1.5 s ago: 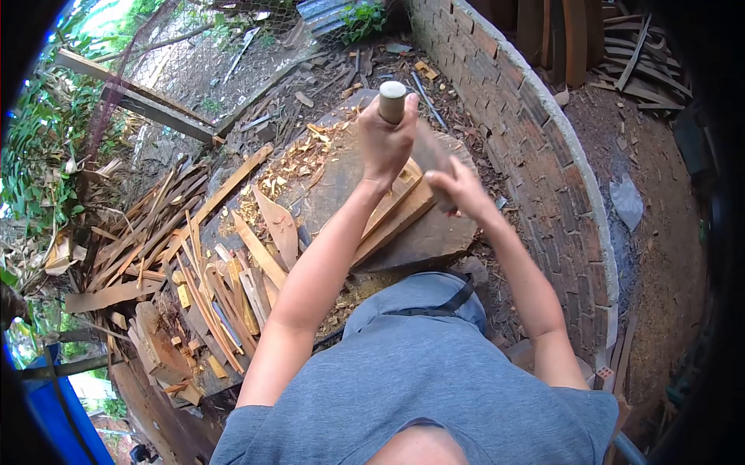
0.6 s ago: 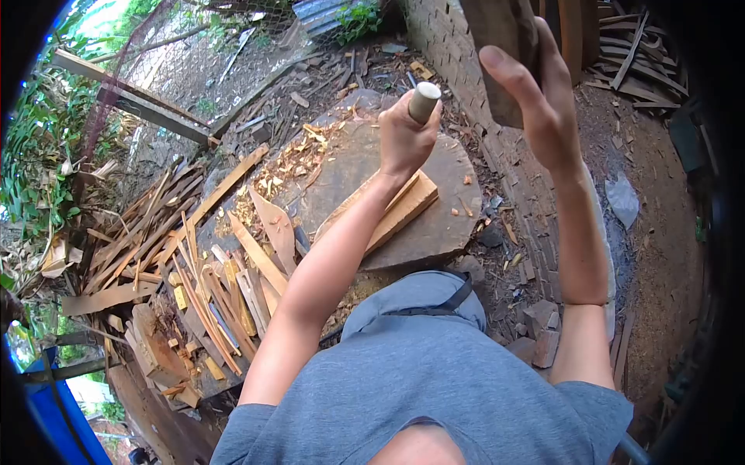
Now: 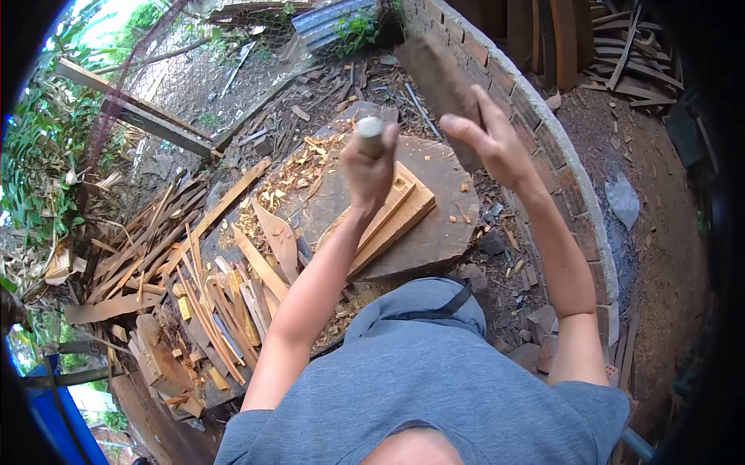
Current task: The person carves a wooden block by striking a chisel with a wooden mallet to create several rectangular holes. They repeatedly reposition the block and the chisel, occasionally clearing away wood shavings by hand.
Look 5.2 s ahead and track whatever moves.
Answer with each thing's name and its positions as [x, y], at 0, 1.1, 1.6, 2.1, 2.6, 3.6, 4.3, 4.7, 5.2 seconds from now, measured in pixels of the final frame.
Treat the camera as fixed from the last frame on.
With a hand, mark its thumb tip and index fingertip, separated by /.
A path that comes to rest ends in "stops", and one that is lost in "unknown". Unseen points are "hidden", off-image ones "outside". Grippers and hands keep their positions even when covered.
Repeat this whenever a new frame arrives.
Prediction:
chisel with pale wooden handle: [371, 142] [343, 140] [354, 126] [367, 123] [381, 126] [320, 154] [357, 136] [346, 141] [349, 149]
dark wooden block mallet: [442, 99] [421, 180] [419, 84] [413, 52] [379, 63] [417, 131] [404, 186] stops
left hand: [392, 129]/[389, 137] [356, 111]/[354, 133] [374, 105]/[364, 119] [389, 110]/[375, 115] [398, 112]/[385, 110] [333, 120]/[335, 139] [377, 116]/[372, 131] [360, 119]/[358, 127] [370, 126]/[363, 139]
right hand: [440, 132]/[453, 96] [422, 199]/[441, 180] [420, 118]/[429, 95] [390, 93]/[385, 49] [404, 97]/[409, 44] [420, 158]/[429, 133] [407, 215]/[426, 185] stops

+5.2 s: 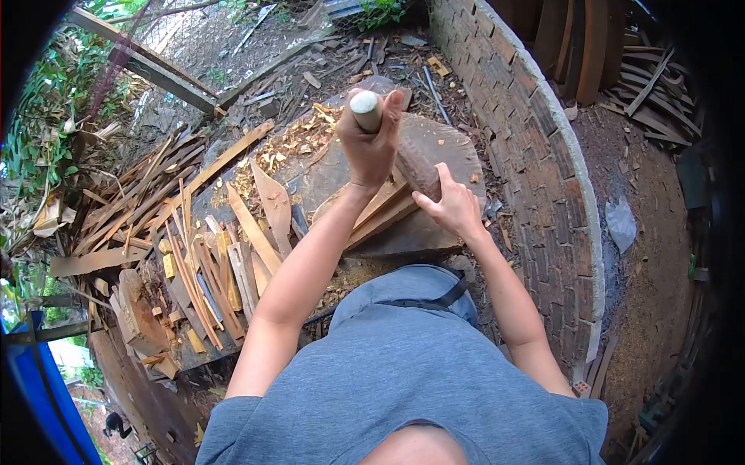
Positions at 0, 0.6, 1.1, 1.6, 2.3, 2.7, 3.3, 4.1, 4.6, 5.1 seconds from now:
chisel with pale wooden handle: [369, 117] [379, 119] [379, 119] [382, 121] [388, 120] [397, 121] [409, 124] [352, 117] [365, 120] [375, 118]
dark wooden block mallet: [418, 169] [420, 170] [421, 171] [421, 173] [423, 175] [425, 175] [466, 68] [417, 173] stops
left hand: [397, 97]/[385, 110] [408, 100]/[394, 115] [410, 101]/[394, 118] [415, 105]/[394, 119] [422, 106]/[399, 116] [433, 108]/[407, 115] [436, 112]/[419, 109] [373, 86]/[369, 110] [392, 99]/[385, 119] [400, 99]/[394, 119]
right hand: [418, 196]/[439, 171] [417, 196]/[439, 171] [417, 196]/[439, 170] [416, 197]/[440, 169] [415, 196]/[439, 170] [419, 191]/[440, 167] [461, 136]/[478, 84] [416, 199]/[440, 171] stops

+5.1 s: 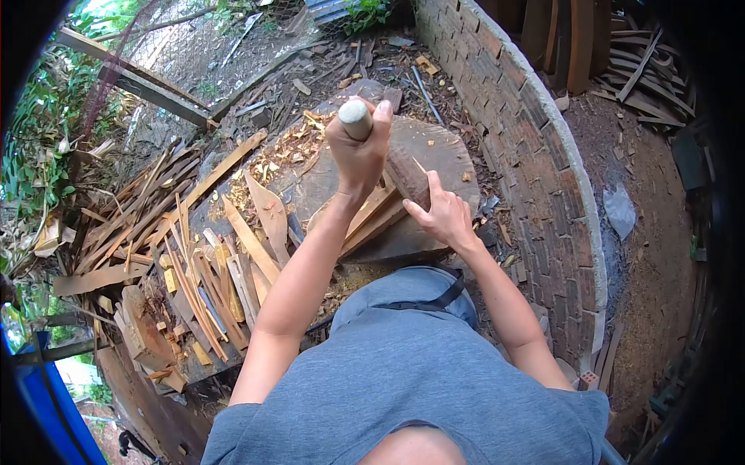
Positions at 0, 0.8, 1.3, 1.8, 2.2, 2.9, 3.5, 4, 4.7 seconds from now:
chisel with pale wooden handle: [359, 126] [360, 125] [383, 131] [396, 129] [389, 131] [396, 128] [317, 144] [328, 140] [346, 142]
dark wooden block mallet: [409, 174] [429, 154] [447, 135] [496, 92] [423, 107] [457, 76] [396, 160] [393, 166] [399, 170]
left hand: [382, 105]/[377, 126] [385, 105]/[380, 127] [411, 114]/[399, 132] [420, 121]/[411, 117] [422, 115]/[411, 125] [428, 122]/[417, 126] [327, 110]/[322, 125] [346, 110]/[341, 131] [377, 120]/[370, 146]

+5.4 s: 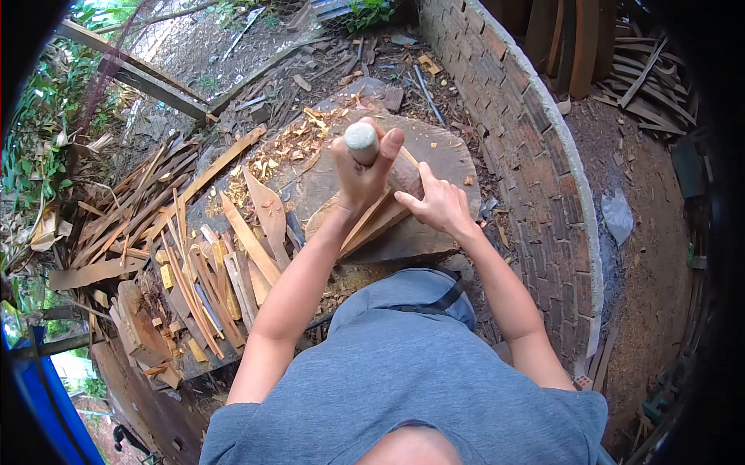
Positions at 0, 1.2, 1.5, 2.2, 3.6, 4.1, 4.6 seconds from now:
chisel with pale wooden handle: [363, 148] [403, 157] [396, 153] [308, 155] [357, 115] [363, 106] [376, 118]
dark wooden block mallet: [404, 173] [526, 115] [464, 96] [402, 149] [395, 164] [402, 159] [414, 85]
light wooden block with rectangular holes: [370, 216] [370, 216] [370, 216] [368, 215] [384, 214] [395, 215] [395, 215]
left hand: [397, 130]/[383, 154] [423, 155]/[413, 158] [419, 151]/[416, 151] [310, 121]/[308, 141] [377, 99]/[368, 105] [385, 96]/[370, 100] [403, 109]/[383, 113]
right hand: [399, 197]/[425, 166] [470, 218]/[507, 136] [456, 202]/[490, 137] [406, 177]/[429, 144] [397, 193]/[417, 160] [403, 182]/[419, 165] [429, 115]/[449, 82]

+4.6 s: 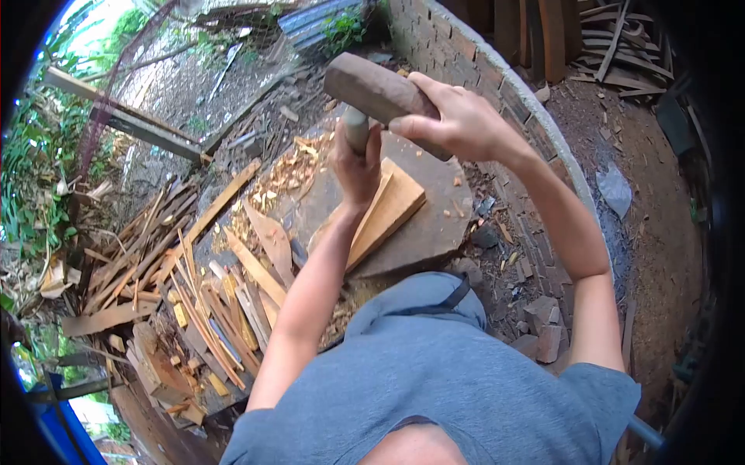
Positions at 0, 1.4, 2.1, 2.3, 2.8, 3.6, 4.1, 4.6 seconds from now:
chisel with pale wooden handle: [356, 135] [321, 144] [370, 134] [387, 132] [384, 131] [378, 140] [360, 135] [295, 171]
dark wooden block mallet: [384, 99] [382, 177] [423, 121] [445, 77] [426, 84] [401, 109] [403, 72] [376, 172]
light wooden block with rectangular holes: [380, 214] [380, 214] [380, 214] [380, 214] [380, 214] [380, 214] [380, 214] [357, 226]
left hand: [380, 122]/[362, 129] [335, 119]/[337, 136] [387, 123]/[375, 127] [401, 124]/[388, 125] [404, 124]/[393, 123] [396, 125]/[387, 124] [379, 132]/[371, 133] [292, 141]/[295, 154]
right hand: [400, 123]/[415, 90] [388, 200]/[403, 169] [419, 138]/[426, 124] [446, 118]/[451, 73] [445, 125]/[456, 80] [432, 133]/[443, 79] [411, 140]/[429, 89] [390, 200]/[401, 160]

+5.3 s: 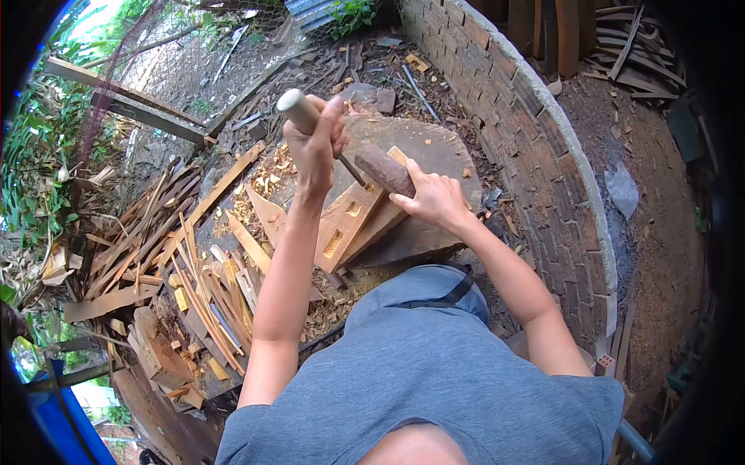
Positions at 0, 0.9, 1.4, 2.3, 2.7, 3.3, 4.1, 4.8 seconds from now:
chisel with pale wooden handle: [317, 129] [329, 147] [368, 156] [373, 135] [359, 133] [288, 173] [303, 160] [308, 171]
dark wooden block mallet: [385, 171] [386, 171] [450, 85] [414, 110] [446, 53] [378, 172] stops
light wooden block with rectangular holes: [357, 217] [362, 216] [380, 207] [380, 207] [380, 207] [357, 218] [362, 215] [364, 216]
left hand: [341, 102]/[333, 123] [354, 122]/[346, 146] [394, 147]/[389, 159] [398, 132]/[390, 141] [384, 134]/[378, 143] [285, 144]/[287, 158] [314, 128]/[315, 147] [322, 141]/[324, 157]
right hand: [395, 199]/[411, 160] [395, 199]/[412, 161] [437, 134]/[442, 97] [447, 160]/[460, 102] [427, 143]/[445, 82] [391, 198]/[403, 162] stops

